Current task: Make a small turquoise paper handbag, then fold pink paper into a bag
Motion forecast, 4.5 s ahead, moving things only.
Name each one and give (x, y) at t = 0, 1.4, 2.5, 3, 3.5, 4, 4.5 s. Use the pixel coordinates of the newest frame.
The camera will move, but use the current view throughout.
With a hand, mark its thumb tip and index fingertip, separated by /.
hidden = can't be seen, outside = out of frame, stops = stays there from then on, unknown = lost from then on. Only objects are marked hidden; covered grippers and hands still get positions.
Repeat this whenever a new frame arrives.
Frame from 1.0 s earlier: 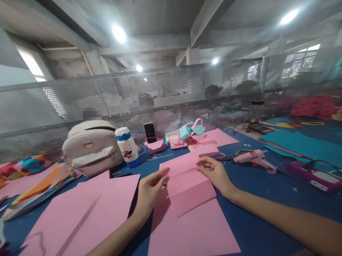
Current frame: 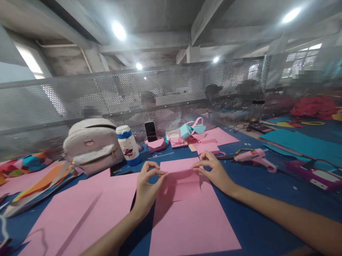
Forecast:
creased pink paper: (182, 184) (182, 178) (186, 175) (189, 179) (190, 178) (185, 181) (182, 175)
right hand: (193, 168)/(191, 168) (198, 158)/(200, 161) (198, 163)/(201, 170) (199, 165)/(200, 165) (201, 164)/(206, 167) (191, 165)/(191, 168) (199, 155)/(201, 157)

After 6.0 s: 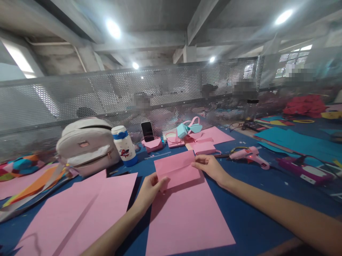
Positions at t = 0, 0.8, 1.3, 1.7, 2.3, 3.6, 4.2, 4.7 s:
creased pink paper: (179, 170) (176, 169) (178, 172) (178, 171) (177, 170) (178, 178) (174, 183) (178, 178)
left hand: (170, 175)/(169, 178) (164, 172)/(160, 185) (167, 174)/(164, 186) (163, 170)/(157, 162) (165, 174)/(164, 170) (164, 176)/(165, 180) (167, 178)/(168, 182) (164, 175)/(164, 179)
right hand: (190, 165)/(193, 164) (187, 172)/(192, 170) (188, 168)/(191, 173) (189, 167)/(197, 162) (187, 171)/(185, 165) (188, 166)/(188, 167) (174, 176)/(176, 178) (192, 172)/(196, 175)

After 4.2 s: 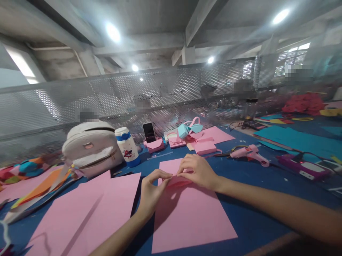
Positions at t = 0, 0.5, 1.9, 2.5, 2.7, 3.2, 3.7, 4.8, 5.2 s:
creased pink paper: (177, 181) (181, 176) (186, 170) (189, 180) (190, 180) (192, 177) (182, 175) (183, 170) (184, 171)
left hand: (170, 176)/(171, 180) (167, 174)/(168, 177) (180, 170)/(185, 165) (183, 163)/(187, 170) (185, 162)/(186, 170) (173, 167)/(174, 178) (169, 169)/(170, 181) (164, 170)/(160, 163) (168, 173)/(159, 167)
right hand: (177, 175)/(179, 176) (195, 171)/(198, 173) (184, 165)/(186, 166) (186, 161)/(186, 163) (184, 160)/(186, 162) (193, 146)/(195, 150) (197, 174)/(192, 167) (205, 166)/(200, 171) (198, 160)/(197, 157)

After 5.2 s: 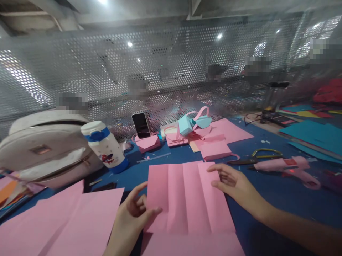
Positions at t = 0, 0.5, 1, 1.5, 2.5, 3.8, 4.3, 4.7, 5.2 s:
creased pink paper: (187, 198) (185, 199) (163, 202) (166, 201) (184, 204) (186, 224) (192, 224) (192, 233) (188, 232)
left hand: (161, 203)/(150, 182) (147, 194)/(148, 211) (121, 178)/(128, 181) (127, 177)/(131, 173) (171, 238)/(185, 217) unknown
right hand: (210, 180)/(208, 172) (213, 179)/(215, 172) (226, 217)/(224, 219) (217, 214)/(198, 219) (211, 197)/(198, 172) (207, 240)/(188, 224) outside/(175, 226) (209, 215)/(197, 186) outside

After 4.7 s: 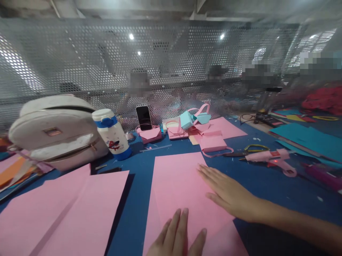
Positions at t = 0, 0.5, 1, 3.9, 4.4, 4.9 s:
creased pink paper: (190, 206) (187, 203) (194, 207) (191, 200) (191, 196) (191, 195)
left hand: (194, 249)/(205, 226) (181, 241)/(190, 223) (173, 248)/(182, 237) (170, 221)/(169, 236) (185, 233)/(200, 218) (190, 243)/(200, 218)
right hand: (205, 194)/(195, 171) (215, 242)/(198, 220) (234, 213)/(233, 219) (223, 194)/(227, 202) (223, 192)/(225, 200) (222, 205)/(211, 208)

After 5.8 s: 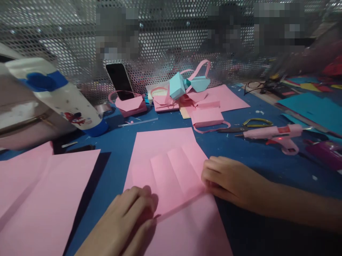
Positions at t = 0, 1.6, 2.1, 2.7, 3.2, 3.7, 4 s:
right hand: (206, 185)/(210, 187) (240, 186)/(217, 182) (206, 190)/(214, 198) (206, 188)/(213, 195) (203, 203)/(189, 207) (222, 194)/(212, 194) (237, 188)/(223, 191)

